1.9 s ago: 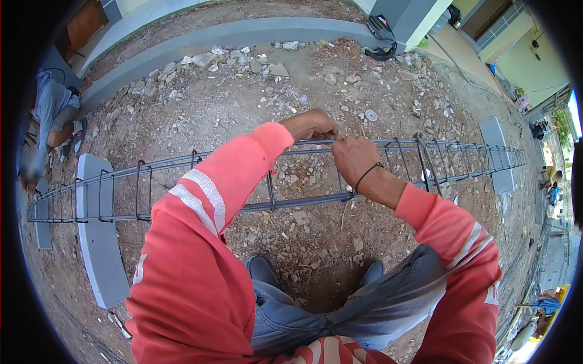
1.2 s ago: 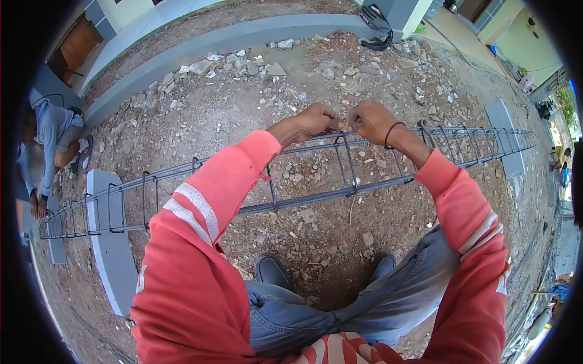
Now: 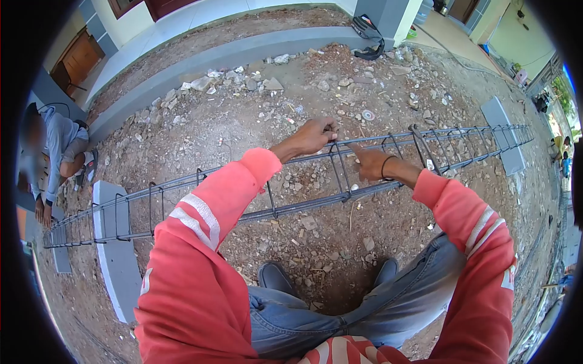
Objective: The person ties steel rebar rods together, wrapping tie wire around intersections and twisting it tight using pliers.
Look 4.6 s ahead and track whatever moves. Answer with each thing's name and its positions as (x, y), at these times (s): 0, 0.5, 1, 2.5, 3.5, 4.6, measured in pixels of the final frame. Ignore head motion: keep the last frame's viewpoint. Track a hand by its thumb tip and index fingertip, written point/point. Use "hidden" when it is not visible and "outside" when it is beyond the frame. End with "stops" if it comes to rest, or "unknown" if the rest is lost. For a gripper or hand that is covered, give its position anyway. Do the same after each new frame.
long-handled steel pliers: (424, 151) (424, 151) (424, 151) (424, 151) (428, 163) (370, 120)
left hand: (334, 135)/(332, 134) (335, 136)/(333, 136) (335, 137)/(334, 138) (341, 134)/(332, 127) (337, 133)/(340, 132) (336, 150)/(330, 149)
right hand: (355, 167)/(351, 150) (339, 166)/(338, 155) (353, 151)/(356, 151) (354, 144)/(360, 142) (416, 148)/(430, 143) (381, 124)/(374, 117)

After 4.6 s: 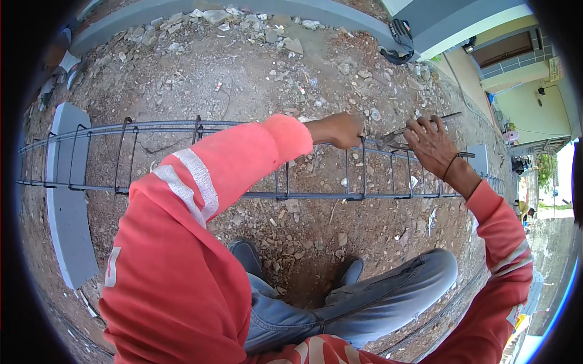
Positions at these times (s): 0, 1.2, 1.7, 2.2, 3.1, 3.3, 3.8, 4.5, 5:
long-handled steel pliers: (414, 138) (404, 145) (401, 125) (398, 125) (392, 133) (398, 132) (399, 131) (406, 136) (409, 129)
left hand: (357, 146)/(349, 141) (356, 143)/(350, 136) (352, 143)/(346, 139) (352, 143)/(346, 141) (353, 146)/(347, 138) (352, 142)/(350, 137) (351, 141)/(350, 136) (374, 135)/(366, 124) (383, 130)/(379, 126)
right hand: (415, 143)/(410, 133) (410, 163)/(406, 142) (421, 126)/(412, 117) (419, 122)/(409, 114) (422, 140)/(411, 120) (430, 129)/(422, 119) (430, 126)/(423, 120) (433, 141)/(421, 117) (434, 135)/(425, 123)

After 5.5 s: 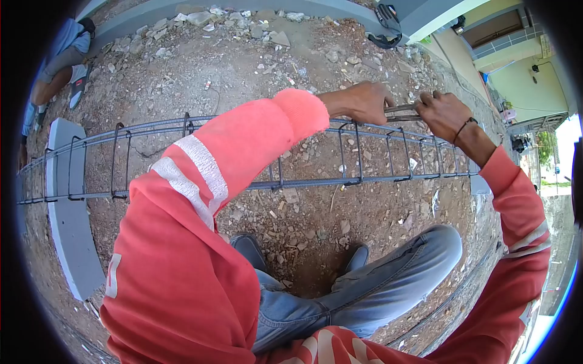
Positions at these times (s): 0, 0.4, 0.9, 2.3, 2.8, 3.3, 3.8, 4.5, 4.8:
long-handled steel pliers: (404, 112) (415, 104) (406, 99) (402, 111) (405, 134) (405, 147) (407, 122) (403, 123) (429, 146)
left hand: (387, 123)/(385, 111) (414, 126)/(403, 111) (413, 119)/(409, 114) (419, 123)/(413, 115) (403, 107)/(397, 108) (386, 117)/(380, 124) (409, 125)/(402, 134) (390, 89)/(392, 97) (379, 117)/(375, 116)
right hand: (428, 113)/(423, 108) (424, 116)/(426, 110) (427, 91)/(420, 76) (439, 127)/(438, 113) (418, 145)/(423, 149) (419, 166)/(421, 162) (430, 144)/(425, 126) (419, 136)/(434, 128) (442, 157)/(431, 163)

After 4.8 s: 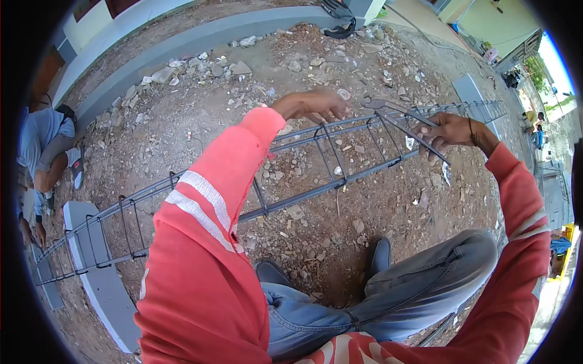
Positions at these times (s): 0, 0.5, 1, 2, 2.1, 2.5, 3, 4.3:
long-handled steel pliers: (404, 122) (416, 132) (412, 135) stops
long thin tie wire strand: hidden hidden hidden hidden hidden (403, 303) hidden (514, 209)
left hand: (345, 111)/(344, 112) (349, 142)/(333, 138) (343, 140)/(333, 138) (98, 184)/(104, 165) (65, 200)/(76, 184) (54, 155)/(75, 135) unknown
right hand: (420, 128)/(414, 137) (425, 138)/(426, 131) (420, 206)/(422, 204) (447, 158)/(440, 148) (446, 158)/(437, 144) (418, 234)/(414, 203) (91, 143)/(159, 112) unknown

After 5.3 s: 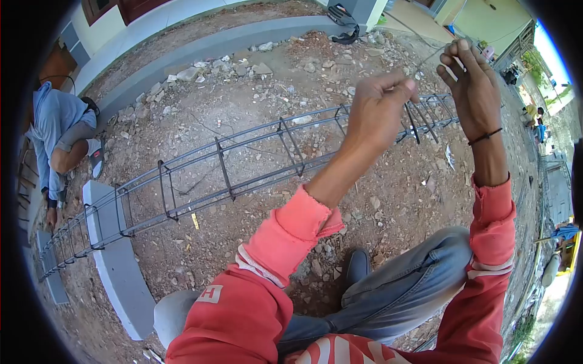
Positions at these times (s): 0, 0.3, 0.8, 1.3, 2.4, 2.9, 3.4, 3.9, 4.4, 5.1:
long thin tie wire strand: (432, 56) (447, 122) (440, 51) hidden (431, 89) (401, 118) (316, 178) (303, 171) (313, 161) (310, 154)
left hand: (413, 83)/(413, 102) (436, 137)/(432, 144) (407, 79)/(398, 79) (387, 73)/(380, 73) (421, 118)/(413, 125) (389, 135)/(385, 132) (315, 161)/(303, 157) (299, 161)/(296, 162) (304, 160)/(308, 156) (301, 163)/(313, 157)
right hand: (450, 43)/(443, 55) (474, 52)/(472, 64) (470, 45)/(461, 59) (403, 84)/(399, 87) (457, 48)/(446, 53) (412, 103)/(413, 113) (327, 201)/(320, 196) (306, 181)/(301, 176) (323, 171)/(321, 163) (312, 158)/(312, 157)

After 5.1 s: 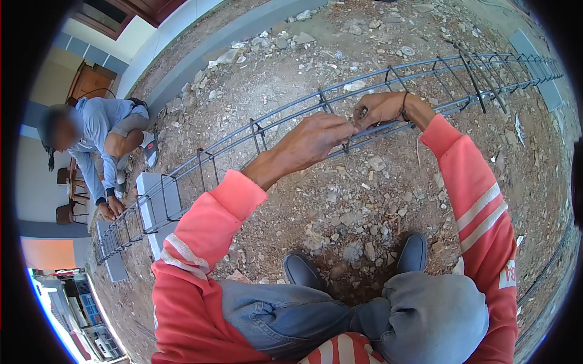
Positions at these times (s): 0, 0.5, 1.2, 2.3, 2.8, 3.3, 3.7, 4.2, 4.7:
long thin tie wire strand: (354, 127) (354, 131) (366, 135) (358, 142) (360, 144) (384, 141) (381, 145) (382, 164) (354, 147)
left hand: (341, 140)/(355, 132) (342, 138)/(345, 137) (341, 137)/(341, 132) (343, 138)/(344, 132) (337, 139)/(340, 135) (341, 142)/(341, 137) (342, 143)/(341, 138) (341, 140)/(340, 135) (340, 135)/(339, 133)
right hand: (359, 132)/(360, 130) (356, 134)/(361, 133) (377, 147)/(384, 135) (366, 170)/(368, 155) (382, 159)/(379, 154) (395, 149)/(393, 147) (397, 152)/(394, 149) (392, 173)/(400, 151) (368, 165)/(370, 153)

